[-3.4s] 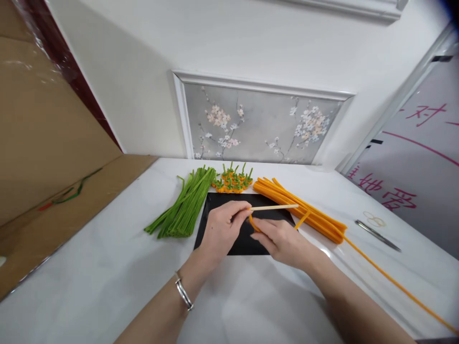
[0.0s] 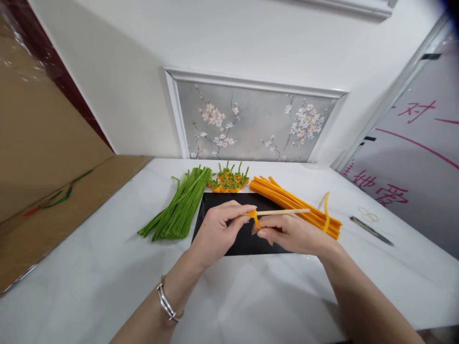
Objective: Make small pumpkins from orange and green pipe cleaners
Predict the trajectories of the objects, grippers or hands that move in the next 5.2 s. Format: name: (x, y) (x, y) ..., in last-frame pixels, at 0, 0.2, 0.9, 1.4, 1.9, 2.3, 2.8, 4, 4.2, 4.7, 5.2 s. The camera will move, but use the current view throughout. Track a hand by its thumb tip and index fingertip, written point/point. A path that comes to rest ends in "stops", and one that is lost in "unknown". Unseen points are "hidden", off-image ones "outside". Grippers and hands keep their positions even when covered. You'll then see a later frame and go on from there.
thin wooden stick: (274, 212) (266, 208) (254, 216) (279, 230) (265, 200) (267, 203) (268, 202) (268, 206) (267, 206) (256, 200) (257, 207)
orange pipe cleaner: (326, 226) (318, 229) (323, 204) (316, 212) (312, 222) (308, 231) (309, 231) (309, 233) (307, 234) (254, 222) (254, 226)
left hand: (247, 215)/(258, 210) (243, 212)/(256, 206) (244, 216)/(256, 214) (250, 226)/(262, 223) (241, 210)/(251, 201) (245, 213)/(255, 207) (250, 215)/(257, 212) (245, 221)/(260, 211) (246, 219)/(260, 215) (236, 215)/(246, 210) (240, 214)/(247, 218)
right hand: (260, 234)/(261, 241) (258, 236)/(266, 247) (266, 212)/(265, 210) (269, 208)/(264, 213) (260, 222)/(251, 217) (253, 211)/(257, 223) (256, 212)/(255, 221) (253, 219)/(251, 228) (252, 220)/(249, 227) (266, 225)/(267, 232) (270, 228)/(262, 232)

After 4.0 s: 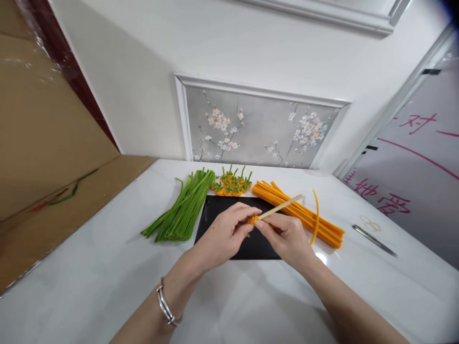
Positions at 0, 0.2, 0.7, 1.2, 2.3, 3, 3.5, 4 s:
thin wooden stick: (273, 210) (272, 210) (261, 204) (262, 211) (265, 208) (255, 218) (275, 224) (265, 211)
orange pipe cleaner: (314, 239) (312, 239) (258, 226) (259, 229) (259, 227) (263, 215) (261, 213) (259, 219)
left hand: (250, 224)/(265, 215) (251, 222)/(265, 219) (241, 218)/(251, 214) (245, 217)/(251, 221) (243, 215)/(255, 208) (244, 220)/(254, 219) (247, 223)/(260, 223) (246, 218)/(259, 212)
right hand: (258, 223)/(255, 231) (256, 224)/(253, 231) (271, 229)/(271, 237) (275, 232)/(267, 236) (264, 227)/(267, 243) (266, 213)/(265, 214) (264, 212)/(263, 219) (260, 219)/(259, 223)

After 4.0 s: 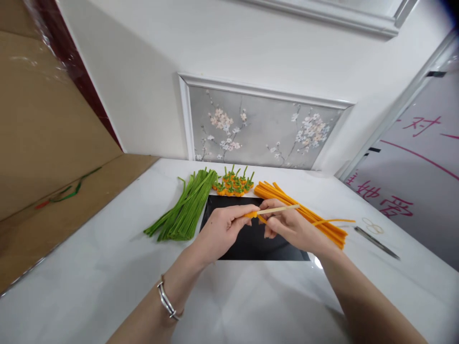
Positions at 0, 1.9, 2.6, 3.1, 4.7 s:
thin wooden stick: (269, 211) (280, 230) (263, 209) (270, 224) (268, 215)
orange pipe cleaner: (263, 219) (267, 221) (259, 231) (266, 220) (257, 218)
left hand: (249, 217)/(262, 212) (257, 228)/(269, 219) (249, 214)/(258, 206) (254, 223)/(261, 222) (257, 221)/(263, 218)
right hand: (264, 219)/(262, 223) (267, 215)/(270, 222) (265, 244)/(278, 253) (272, 214)/(269, 216) (268, 213)/(268, 230)

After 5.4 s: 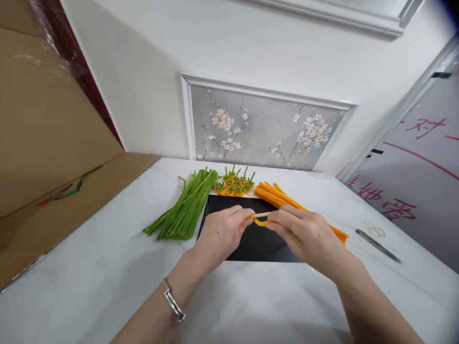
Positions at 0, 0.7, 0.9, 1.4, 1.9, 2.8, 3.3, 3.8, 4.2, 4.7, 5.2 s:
thin wooden stick: (258, 215) (282, 239) (280, 233) (264, 210) (261, 217) (275, 226) (267, 216) (259, 205) (256, 211) (271, 226) (274, 231)
orange pipe cleaner: (261, 224) (270, 234) (267, 231) (263, 227) (262, 222) (263, 225) (267, 225) (258, 218) (255, 223) (265, 221) (266, 227)
left hand: (251, 218)/(254, 218) (263, 237)/(272, 226) (262, 234)/(273, 225) (254, 217)/(261, 213) (252, 221)/(257, 218) (257, 228)/(266, 216) (255, 221)/(259, 231) (248, 215)/(255, 216) (243, 216)/(251, 214) (257, 229)/(261, 227) (254, 230)/(264, 221)

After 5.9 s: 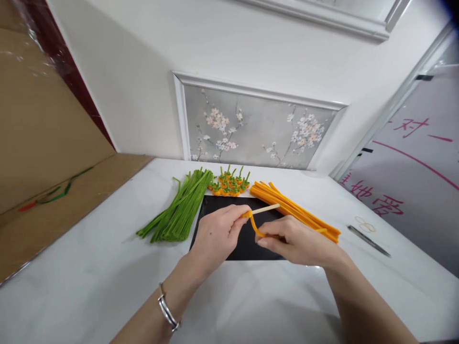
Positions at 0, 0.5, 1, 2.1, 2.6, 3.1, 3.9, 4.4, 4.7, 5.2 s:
thin wooden stick: (257, 211) (256, 218) (268, 228) (265, 220) (253, 210) (257, 221) (260, 215) (258, 217) (258, 223) (269, 228)
left hand: (242, 217)/(252, 215) (245, 221)/(252, 219) (255, 231)/(252, 237) (259, 226)/(255, 210) (243, 216)/(246, 217) (252, 222)/(253, 222) (249, 220)/(256, 215) (247, 220)/(253, 217) (256, 228)/(256, 222) (258, 231)/(257, 223)
right hand: (261, 239)/(277, 251) (268, 218)/(262, 222) (265, 208)/(265, 215) (262, 230)/(278, 241) (263, 238)/(279, 249) (268, 214)/(265, 219) (267, 239)/(286, 249) (269, 234)/(273, 244) (271, 215)/(266, 219) (265, 210)/(269, 221)

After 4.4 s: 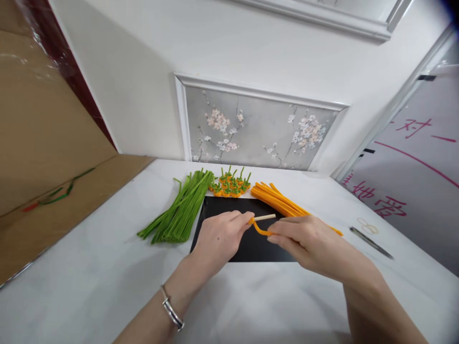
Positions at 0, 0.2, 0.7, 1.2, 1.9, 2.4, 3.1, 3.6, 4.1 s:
thin wooden stick: (259, 218) (259, 224) (270, 230) (262, 217) (259, 217) (259, 217) (268, 226) (261, 215) (260, 221)
left hand: (248, 221)/(254, 218) (257, 230)/(257, 223) (260, 232)/(259, 224) (254, 223)/(257, 217) (250, 223)/(253, 211) (247, 221)/(252, 217) (258, 229)/(258, 231) (250, 219)/(256, 215) (253, 224)/(255, 221)
right hand: (271, 235)/(274, 246) (272, 217)/(267, 221) (266, 212)/(270, 222) (264, 234)/(283, 244) (268, 238)/(270, 246) (270, 222)/(266, 224) (266, 214)/(267, 222) (265, 239)/(282, 251) unknown

